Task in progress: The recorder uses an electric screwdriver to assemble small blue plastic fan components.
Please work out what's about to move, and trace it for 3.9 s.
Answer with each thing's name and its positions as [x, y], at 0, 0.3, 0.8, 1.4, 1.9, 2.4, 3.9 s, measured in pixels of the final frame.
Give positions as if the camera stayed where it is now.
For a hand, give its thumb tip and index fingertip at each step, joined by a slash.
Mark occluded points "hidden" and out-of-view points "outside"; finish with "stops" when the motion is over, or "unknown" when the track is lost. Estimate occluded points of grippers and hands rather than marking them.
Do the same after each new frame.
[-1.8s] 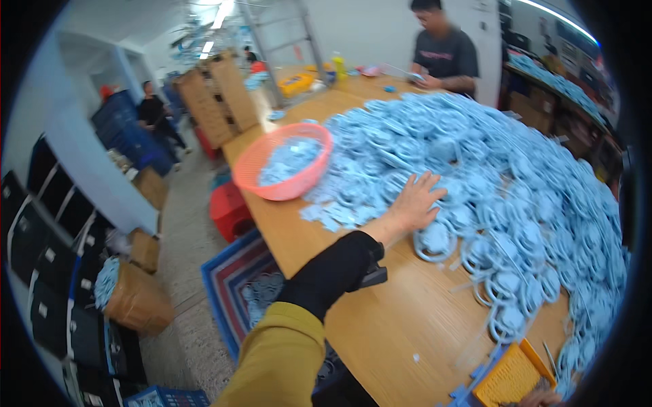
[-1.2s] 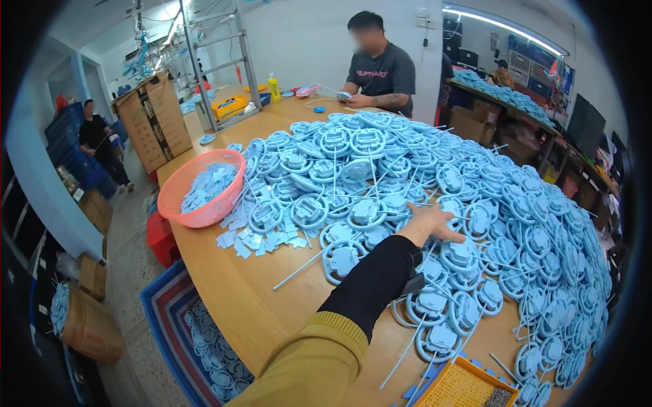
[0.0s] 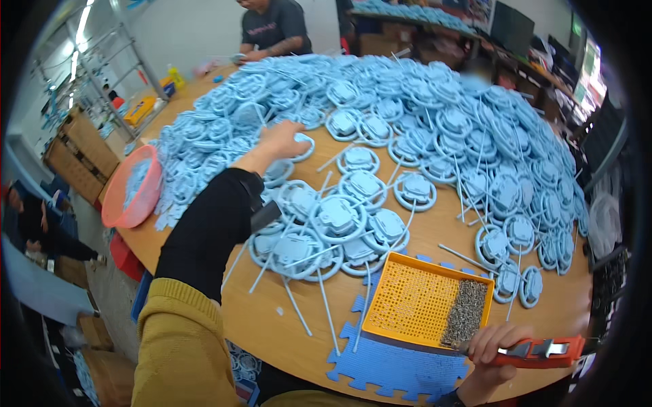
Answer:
orange electric screwdriver: [535, 352] [540, 343] [536, 336] [540, 349] [516, 347] [526, 339] [521, 302]
blue plastic ring fan component: hidden hidden hidden hidden [392, 284] [374, 375] [382, 365]
left hand: [313, 152]/[309, 132] [375, 146]/[369, 121] [371, 183]/[362, 152] [317, 151]/[304, 138] [374, 299]/[400, 262] [352, 365]/[357, 343] [377, 380]/[381, 351]
right hand: [509, 372]/[506, 340] [522, 370]/[520, 336] [518, 363]/[515, 328] [506, 374]/[508, 340] [505, 366]/[503, 325] [514, 345]/[512, 312] [504, 296]/[502, 282]

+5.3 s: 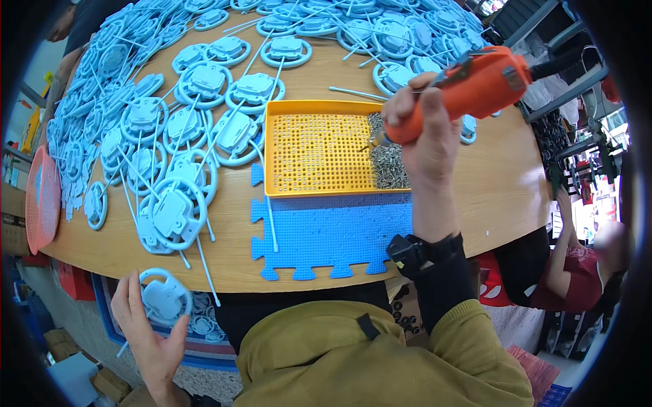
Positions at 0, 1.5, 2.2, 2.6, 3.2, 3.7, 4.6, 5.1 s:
orange electric screwdriver: [461, 96] [446, 85] [432, 185] [419, 167] [426, 86] [416, 84] [424, 205] [424, 207]
blue plastic ring fan component: [177, 213] [307, 244] [317, 237] [311, 236] hidden hidden hidden hidden
blue plastic ring fan component: [153, 231] [153, 231] [153, 231] [153, 231] [157, 222] [239, 252] [306, 233] [306, 233]
left hand: [176, 320]/[139, 275] [320, 271]/[291, 225] [330, 256]/[304, 218] [324, 256]/[296, 221] [160, 249]/[145, 205] [244, 271]/[233, 231] [324, 249]/[298, 223] [322, 246]/[296, 222]
right hand: [430, 93]/[422, 82] [416, 81]/[411, 78] [389, 234]/[364, 179] [371, 210]/[352, 176] [392, 85]/[390, 76] [387, 87]/[378, 82] [384, 254]/[353, 189] [330, 263]/[342, 205]

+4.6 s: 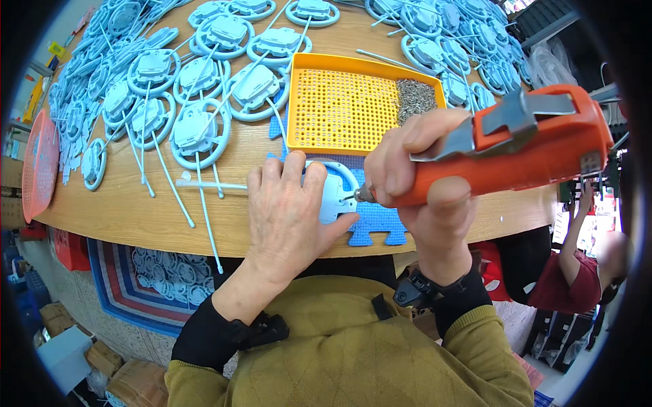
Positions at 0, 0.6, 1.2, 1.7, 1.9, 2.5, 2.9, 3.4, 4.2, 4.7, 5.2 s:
orange electric screwdriver: [494, 151] [486, 158] [474, 60] [461, 51] [458, 51] [511, 127] [500, 127] [521, 97] [466, 74] [461, 70] [478, 71]
blue plastic ring fan component: [199, 132] [199, 132] [199, 132] [201, 143] [205, 167] [344, 194] [344, 197] [220, 266] hidden hidden hidden
blue plastic ring fan component: [257, 91] [257, 91] [257, 91] [257, 91] [257, 91] [257, 91] [257, 91] [257, 91] [261, 87] [231, 129] [307, 197]
left hand: [343, 214]/[319, 182] [341, 212]/[317, 181] [199, 227]/[166, 178] [206, 159]/[183, 122] [213, 193]/[190, 144] [343, 221]/[336, 168] [344, 222]/[338, 169] [228, 297]/[203, 240] [252, 102]/[247, 66] [213, 159]/[220, 100] [297, 226]/[302, 172]
right hand: [459, 199]/[405, 133] [380, 214]/[386, 153] [440, 55]/[425, 48] [430, 45]/[417, 44] [428, 47]/[416, 48] [483, 154]/[429, 115] [432, 158]/[413, 122] [505, 113]/[449, 76] [425, 81]/[403, 73] [429, 80]/[400, 69] [466, 85]/[418, 65]

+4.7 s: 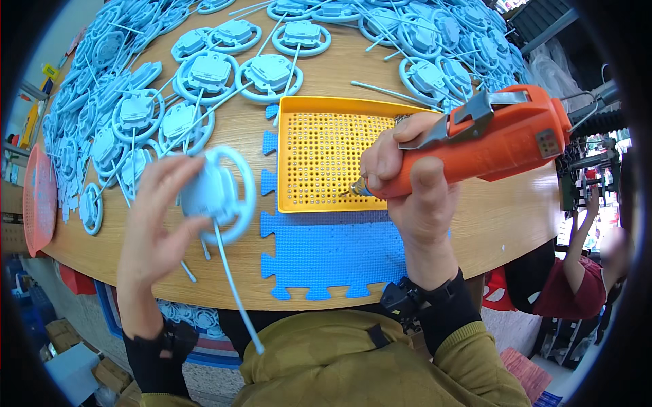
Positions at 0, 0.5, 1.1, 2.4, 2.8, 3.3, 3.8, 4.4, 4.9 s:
orange electric screwdriver: [471, 142] [493, 160] [455, 251] [503, 142] [474, 115] [465, 114] [467, 271] [454, 273] [502, 162]
blue plastic ring fan component: [217, 194] [299, 263] [303, 261] hidden hidden hidden hidden hidden hidden
blue plastic ring fan component: [138, 114] [138, 114] [138, 114] [192, 110] [148, 113] [301, 259] [305, 257] [308, 256] [199, 316]
left hand: [203, 225]/[201, 166] [293, 286]/[293, 239] [317, 279]/[293, 235] [194, 137]/[166, 106] [144, 138]/[122, 107] [275, 281]/[264, 227] [323, 274]/[299, 233] [325, 272]/[300, 231] [222, 329]/[189, 289]
right hand: [432, 169]/[397, 131] [476, 195]/[419, 137] [334, 316]/[338, 226] [480, 171]/[450, 118] [430, 131]/[406, 103] [408, 126]/[394, 106] [430, 336]/[376, 218] [356, 329]/[358, 235] [479, 180]/[433, 131]

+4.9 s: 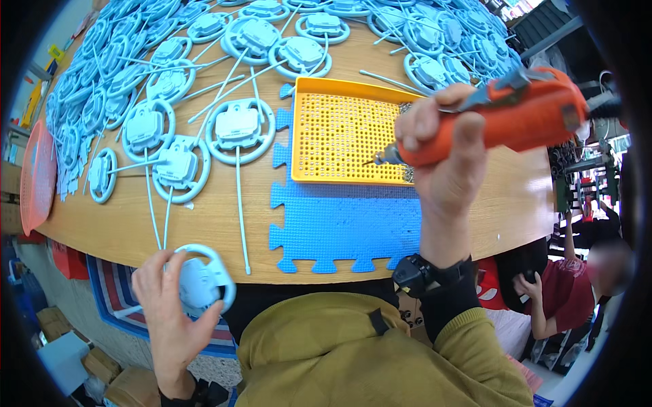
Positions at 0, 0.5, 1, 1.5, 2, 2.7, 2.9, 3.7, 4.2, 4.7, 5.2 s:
orange electric screwdriver: [494, 120] [456, 93] [501, 111] [430, 187] [409, 164] [460, 99] [452, 91] [476, 196] [454, 179] [491, 226] [512, 263]
blue plastic ring fan component: [239, 129] [243, 127] [230, 184] [298, 235] [300, 234] hidden hidden hidden hidden hidden hidden
blue plastic ring fan component: [179, 168] [179, 168] [179, 168] [179, 168] [179, 168] [163, 190] [167, 183] [302, 227] stops
left hand: [222, 301]/[192, 255] [254, 141]/[224, 100] [236, 196]/[216, 165] [306, 253]/[281, 187] [308, 254]/[290, 188] [160, 218]/[143, 173] [160, 212]/[147, 164] [306, 252]/[295, 204] [307, 254]/[295, 206] [317, 246]/[311, 240] [330, 254]/[334, 246]
right hand: [476, 130]/[436, 100] [414, 89]/[406, 83] [514, 117]/[451, 74] [352, 265]/[330, 163] [309, 241]/[315, 173] [423, 103]/[405, 89] [410, 97]/[396, 88] [468, 261]/[391, 155] [357, 244]/[355, 170] [504, 299]/[405, 184] [518, 348]/[456, 234]

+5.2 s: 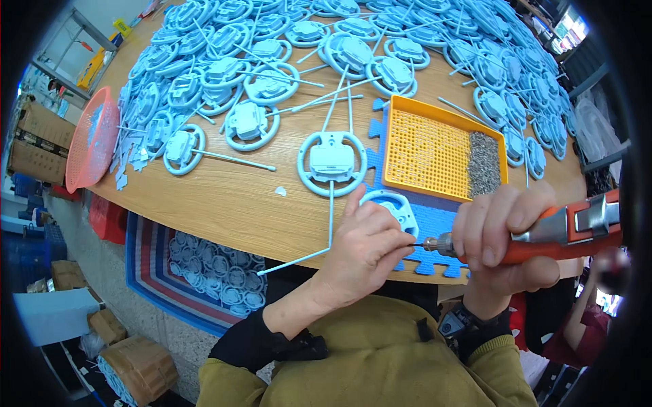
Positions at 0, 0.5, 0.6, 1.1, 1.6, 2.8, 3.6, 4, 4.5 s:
orange electric screwdriver: [550, 232] [526, 191] [526, 195] [516, 162] [550, 158] [519, 129] [520, 176] [529, 180] [535, 159]
blue plastic ring fan component: [387, 219] [402, 220] [403, 223] [397, 213] [232, 294] hidden hidden hidden hidden
blue plastic ring fan component: [332, 163] [332, 163] [332, 163] [332, 163] [332, 163] [402, 222] [398, 224] [369, 239] hidden
left hand: [405, 249]/[412, 242] [398, 245]/[388, 200] [399, 246]/[390, 201] [398, 237]/[387, 193] [274, 302]/[267, 256] [392, 249]/[389, 202] [399, 247]/[395, 200] [370, 263]/[361, 220] [278, 129]/[263, 89]
right hand: [557, 292]/[519, 216] [513, 236]/[463, 176] [504, 234]/[461, 178] [455, 206]/[439, 166] [544, 178]/[513, 149] [495, 130]/[480, 119] [478, 205]/[460, 166] [519, 215]/[472, 172] [539, 185]/[502, 148]

